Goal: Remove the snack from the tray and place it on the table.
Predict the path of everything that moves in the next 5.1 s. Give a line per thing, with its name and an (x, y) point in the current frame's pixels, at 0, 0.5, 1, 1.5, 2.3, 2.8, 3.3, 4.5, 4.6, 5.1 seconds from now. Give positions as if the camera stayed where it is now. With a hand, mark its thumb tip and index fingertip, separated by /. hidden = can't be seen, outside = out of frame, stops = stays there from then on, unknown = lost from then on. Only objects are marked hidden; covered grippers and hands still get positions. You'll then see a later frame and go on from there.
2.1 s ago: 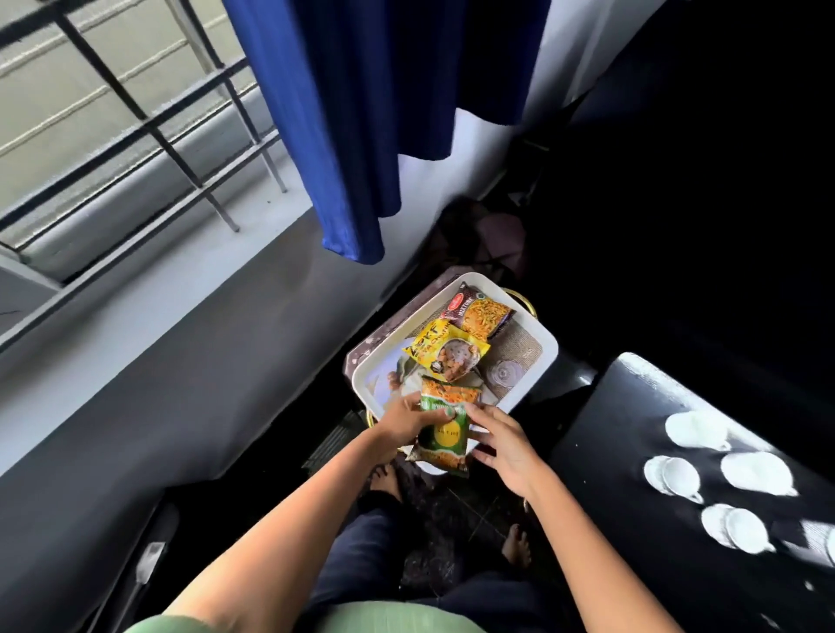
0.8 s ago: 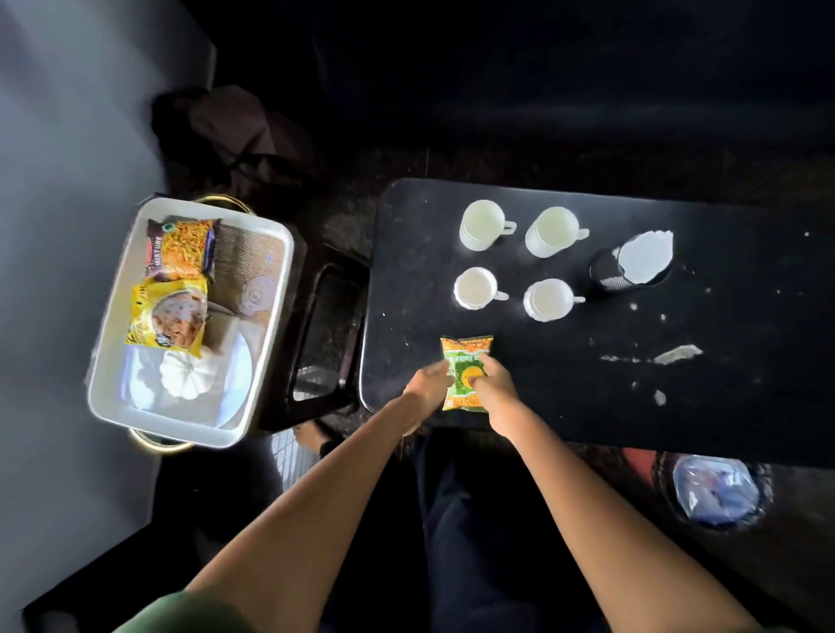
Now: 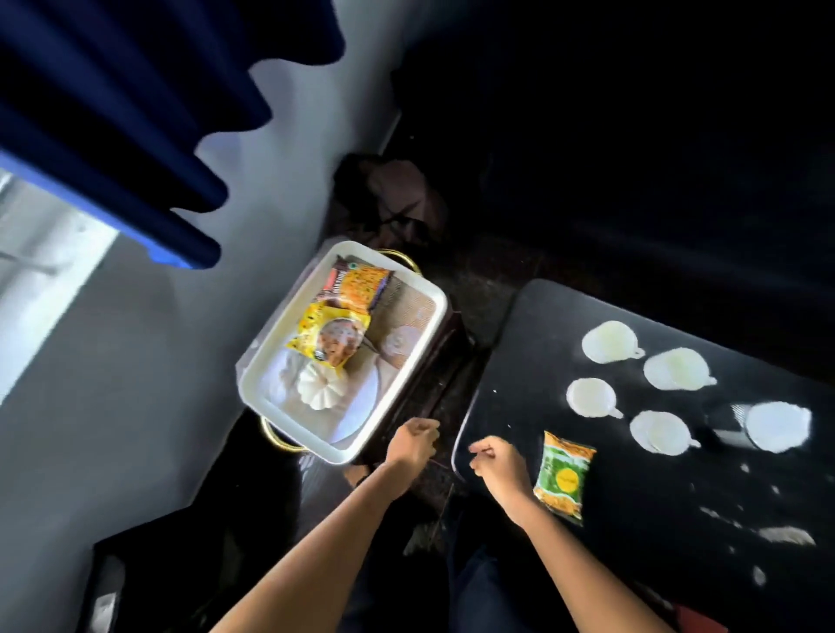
yellow soya chunks packet: (329, 334) (329, 334) (308, 350) (355, 399) (490, 496) (512, 506) (571, 467) (679, 541) (694, 544) (653, 522)
left hand: (432, 434)/(438, 430) (282, 384)/(292, 378) (271, 369)/(289, 381) (341, 367)/(345, 379) (475, 426)/(486, 448) (508, 423)/(508, 448) (517, 442)/(523, 440) (628, 509)/(624, 492) (631, 508)/(616, 486) (610, 507)/(588, 486)
right hand: (481, 462)/(467, 455) (343, 352)/(360, 358) (316, 366)/(322, 364) (372, 414)/(382, 402) (534, 428)/(528, 444) (572, 435)/(570, 446) (587, 455)/(583, 425) (665, 520)/(664, 503) (672, 525)/(678, 518) (639, 510)/(643, 510)

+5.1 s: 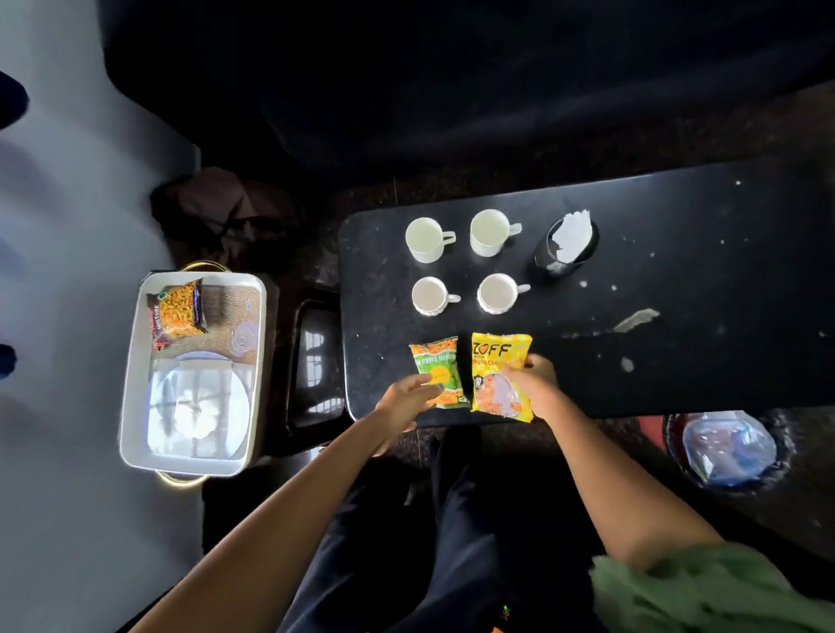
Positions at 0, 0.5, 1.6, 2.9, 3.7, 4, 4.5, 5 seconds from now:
maroon mixture snack packet: (176, 312) (176, 312) (176, 312) (303, 390) (338, 382) (327, 379) (379, 372) (564, 364)
left hand: (443, 384)/(436, 375) (409, 382)/(412, 378) (128, 462)/(143, 454) (226, 386)/(240, 384) (259, 363)/(275, 344) (304, 393)/(315, 384) (361, 372)/(370, 370) (497, 382)/(492, 381)
right hand: (502, 370)/(510, 369) (492, 388)/(480, 390) (189, 332)/(208, 333) (255, 372)/(267, 370) (296, 367)/(319, 344) (297, 364)/(317, 339) (379, 385)/(383, 361) (567, 369)/(574, 363)

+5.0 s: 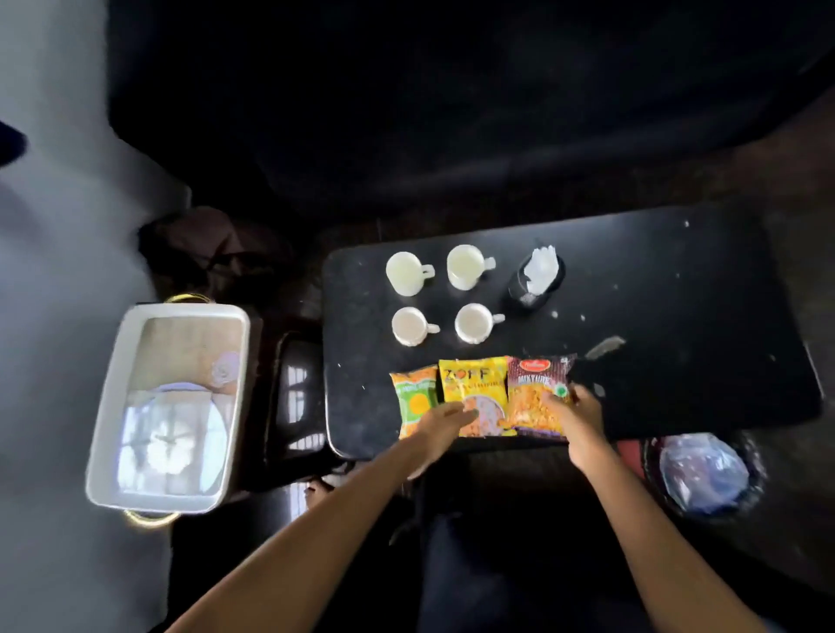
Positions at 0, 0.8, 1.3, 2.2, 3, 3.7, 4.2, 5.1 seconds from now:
maroon mixture snack packet: (539, 394) (546, 390) (546, 390) (537, 386) (512, 391) stops
left hand: (476, 411)/(471, 411) (442, 418)/(426, 368) (424, 428)/(416, 372) (465, 421)/(468, 368) (442, 366)/(428, 329) (428, 335)/(404, 306) (420, 303)/(381, 284) (421, 289)/(398, 266)
right hand: (542, 398)/(549, 393) (478, 423)/(476, 378) (468, 427)/(459, 373) (520, 395)/(539, 364) (482, 351)/(500, 317) (470, 337)/(473, 297) (471, 308)/(483, 279) (468, 282)/(474, 247)

